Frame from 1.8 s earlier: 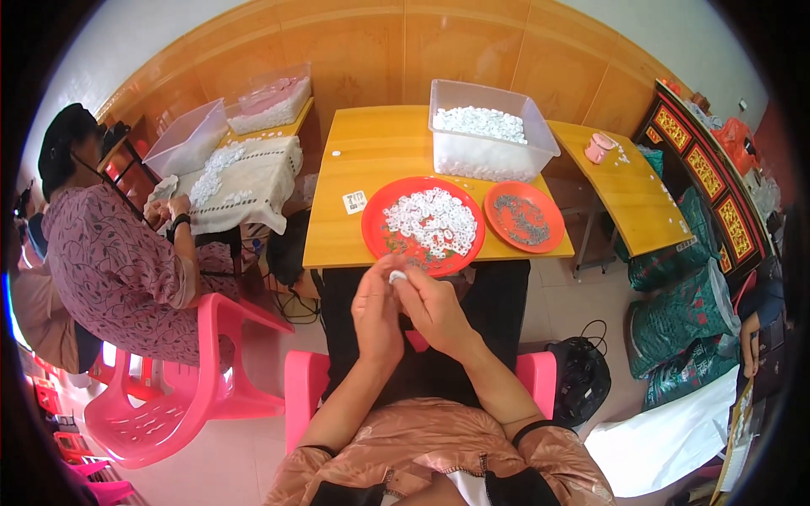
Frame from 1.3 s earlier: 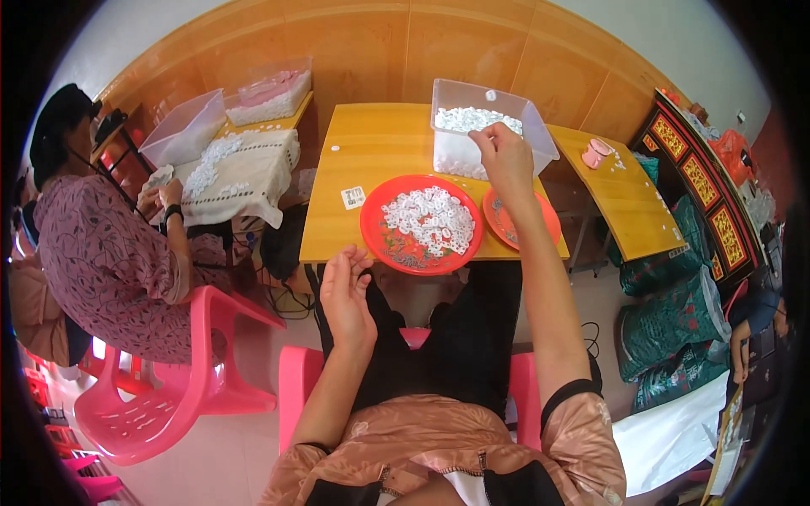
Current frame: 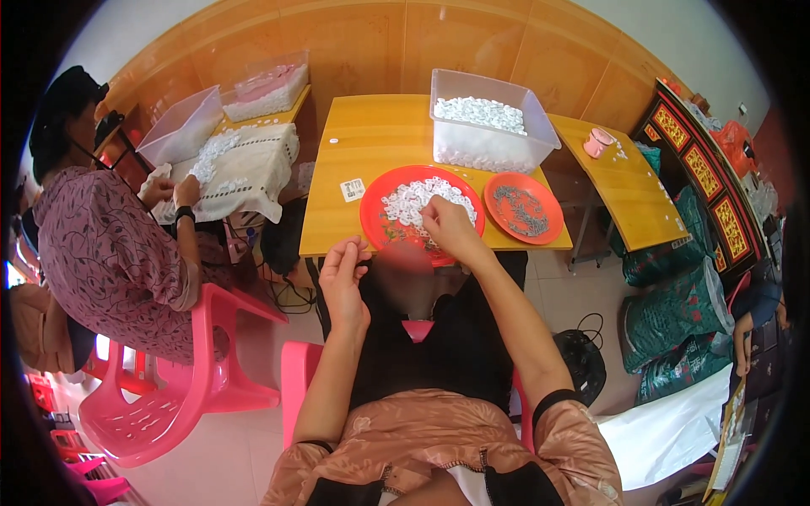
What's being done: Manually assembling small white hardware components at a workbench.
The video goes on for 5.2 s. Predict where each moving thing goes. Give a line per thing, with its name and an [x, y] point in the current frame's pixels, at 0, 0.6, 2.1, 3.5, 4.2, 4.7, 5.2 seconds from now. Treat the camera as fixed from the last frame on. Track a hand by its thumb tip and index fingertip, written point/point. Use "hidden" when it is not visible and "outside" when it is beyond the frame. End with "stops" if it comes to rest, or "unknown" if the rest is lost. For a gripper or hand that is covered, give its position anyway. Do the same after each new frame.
left hand: [354, 244]/[361, 239] [398, 216]/[392, 212] [400, 265]/[404, 262] [401, 271]/[401, 261] [409, 277]/[409, 266] [410, 279]/[410, 266] [405, 273]/[404, 260]
right hand: [430, 218]/[432, 218] [450, 247]/[446, 239] [428, 269]/[424, 260] [426, 273]/[425, 258] [427, 270]/[443, 267] [427, 275]/[442, 268] [427, 273]/[422, 268]

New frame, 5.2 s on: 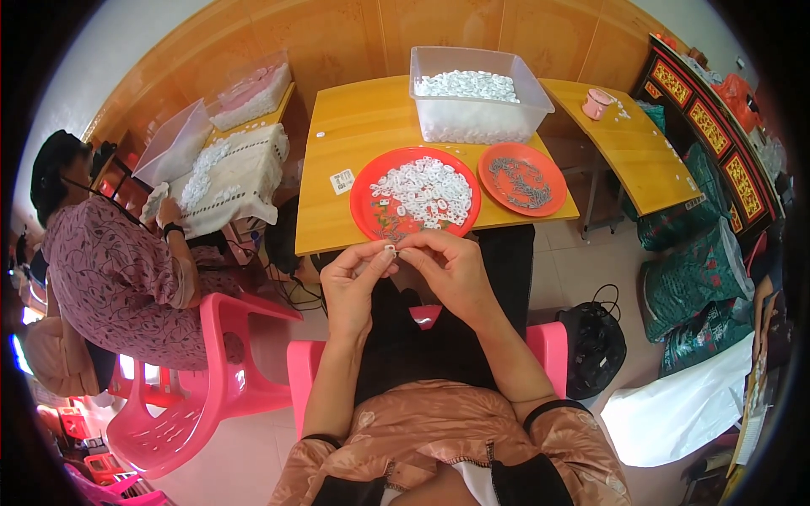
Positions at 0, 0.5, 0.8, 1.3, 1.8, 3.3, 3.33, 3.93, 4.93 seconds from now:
small white plastic insert: [390, 250] [392, 248] [392, 248] [349, 232] [360, 230] [392, 251] [394, 252] [410, 259] [410, 251]
white plastic cord lock shell: hidden hidden hidden hidden hidden [410, 249] [410, 249] [426, 237] [417, 247]
left hand: [390, 255]/[388, 241] [391, 253]/[391, 241] [392, 252]/[392, 242] [346, 236]/[347, 228] [357, 236]/[359, 227] [390, 253]/[389, 244] [392, 254]/[390, 245] [406, 261]/[404, 250] [410, 258]/[407, 252]
right hand: [412, 252]/[407, 248] [410, 250]/[408, 245] [411, 251]/[407, 247] [446, 204]/[447, 203] [435, 191]/[436, 187] [426, 246]/[418, 235] [426, 247]/[417, 236] [438, 238]/[434, 223] [428, 251]/[425, 236]

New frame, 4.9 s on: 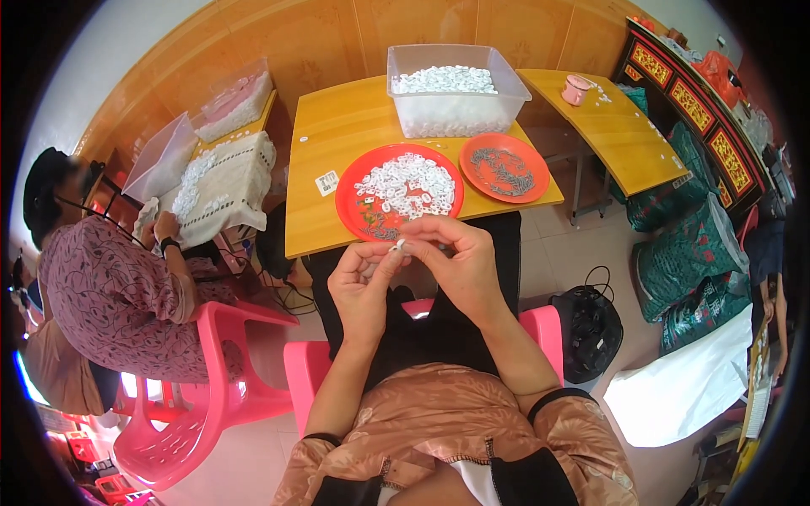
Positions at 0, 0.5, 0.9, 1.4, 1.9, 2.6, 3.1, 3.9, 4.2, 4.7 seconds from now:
small white plastic insert: [396, 247] [396, 247] [391, 268] [380, 256] [376, 252] hidden hidden hidden hidden hidden
white plastic cord lock shell: [402, 242] [399, 242] [393, 263] [384, 252] [379, 250] [383, 259] [382, 240] hidden hidden hidden
left hand: [397, 254]/[393, 247] [392, 252]/[389, 246] [404, 273]/[409, 245] [387, 260]/[393, 238] [371, 252]/[383, 229] [370, 255]/[394, 237] [371, 245]/[385, 226] [340, 228]/[342, 219] [332, 229]/[336, 222] [343, 230]/[347, 223]
right hand: [413, 245]/[409, 230] [412, 246]/[407, 244] [408, 260]/[406, 269] [398, 259]/[395, 261] [389, 265]/[399, 248] [385, 269]/[395, 253] [389, 246]/[388, 246] [430, 104]/[432, 112] [409, 196]/[411, 197] [416, 221]/[420, 215]

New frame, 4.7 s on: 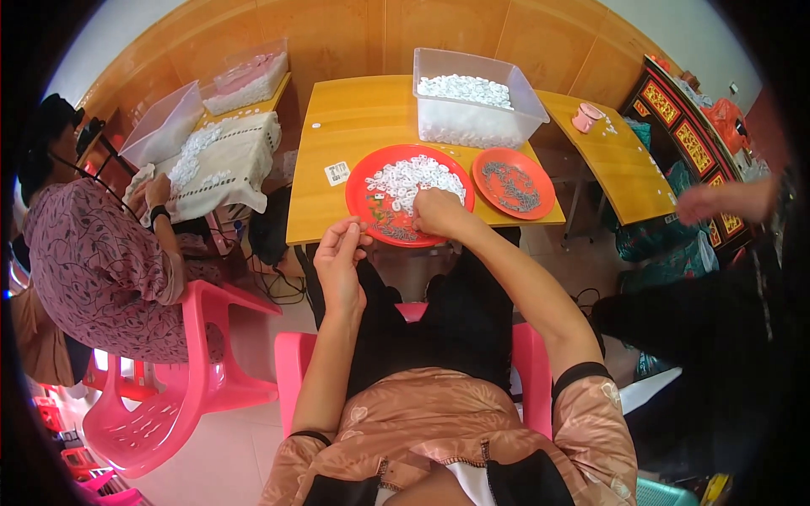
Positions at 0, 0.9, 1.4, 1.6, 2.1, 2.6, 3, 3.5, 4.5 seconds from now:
small white plastic insert: hidden hidden hidden hidden hidden hidden [431, 188] [423, 229] [415, 241]
left hand: [356, 225]/[359, 218] [424, 219]/[428, 210] [423, 225]/[421, 223] [428, 245]/[427, 240] [414, 194]/[412, 190] [428, 190]/[423, 186] [427, 190]/[430, 193] [420, 242]/[421, 230] [415, 243]/[413, 235]
right hand: [422, 224]/[426, 219] [432, 214]/[428, 225] [437, 222]/[428, 227] [441, 240]/[433, 245] [445, 255]/[440, 263] [442, 260]/[437, 267] [456, 240]/[449, 244] [433, 231]/[426, 227] [434, 234]/[424, 235]

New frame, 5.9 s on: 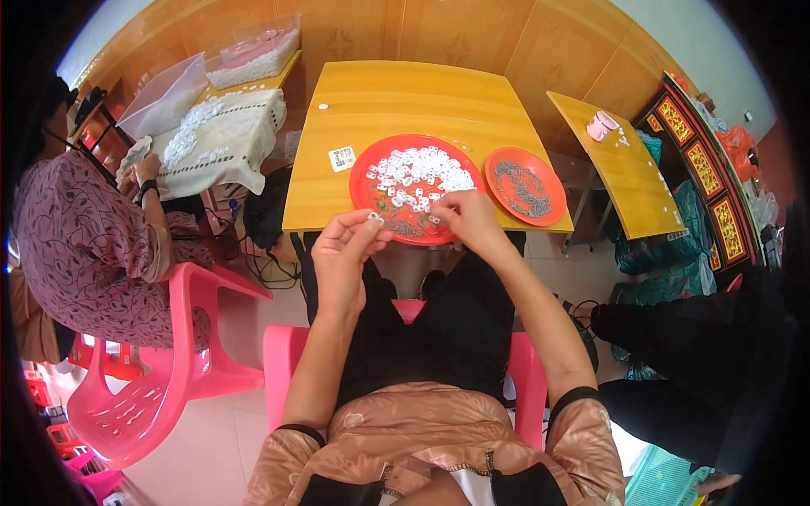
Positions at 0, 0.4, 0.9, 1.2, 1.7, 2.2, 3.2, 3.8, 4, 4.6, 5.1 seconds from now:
small white plastic insert: [376, 219] [367, 219] [365, 219] [365, 218] [401, 233] [406, 233] [398, 235] [387, 228] [390, 229] [403, 239] [411, 247]
white plastic cord lock shell: hidden hidden hidden hidden [411, 232] [418, 242] [423, 249] [392, 280] [391, 279] [406, 293] [428, 236]
left hand: [377, 225]/[375, 217] [367, 223]/[365, 213] [364, 223]/[362, 214] [364, 221]/[362, 213] [397, 234]/[399, 226] [406, 236]/[407, 230] [394, 237]/[395, 230] [381, 231]/[390, 227] [384, 233]/[397, 227] [396, 240]/[408, 241] [409, 248]/[406, 241]
right hand: [439, 206]/[435, 204] [438, 198]/[435, 198] [403, 200]/[407, 191] [401, 196]/[400, 195] [420, 227]/[403, 220] [430, 239]/[410, 230] [431, 250]/[423, 231] [413, 287]/[402, 270] [419, 282]/[408, 272] [422, 293]/[422, 285] [445, 234]/[432, 242]

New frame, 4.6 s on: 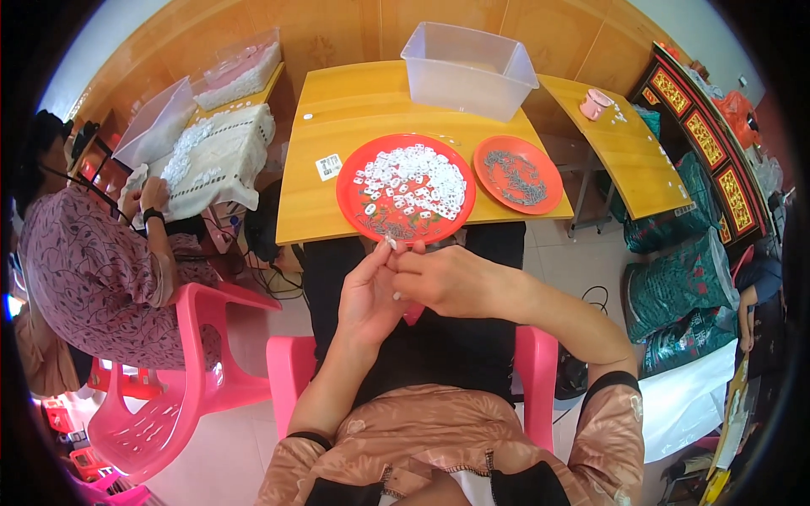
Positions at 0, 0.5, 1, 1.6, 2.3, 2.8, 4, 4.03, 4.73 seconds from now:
small white plastic insert: [390, 242] [397, 249] [398, 249] [408, 257] [403, 265] [401, 262] hidden hidden hidden
white plastic cord lock shell: [397, 295] [413, 237] [410, 238] [414, 250] [409, 260] [404, 257] [371, 240] [372, 240] [392, 215]
left hand: [383, 243]/[395, 243] [394, 250]/[391, 244] [397, 251]/[394, 245] [409, 261]/[403, 253] [413, 269]/[418, 245] [398, 265]/[407, 244] [359, 240]/[375, 227] [358, 240]/[374, 227] [377, 211]/[389, 205]
right hand: [414, 294]/[413, 286] [429, 233]/[419, 242] [423, 240]/[418, 247] [430, 255]/[426, 256] [423, 261]/[421, 273] [414, 278]/[419, 271] [440, 177]/[449, 169] [449, 156]/[457, 148] [497, 85]/[495, 83]

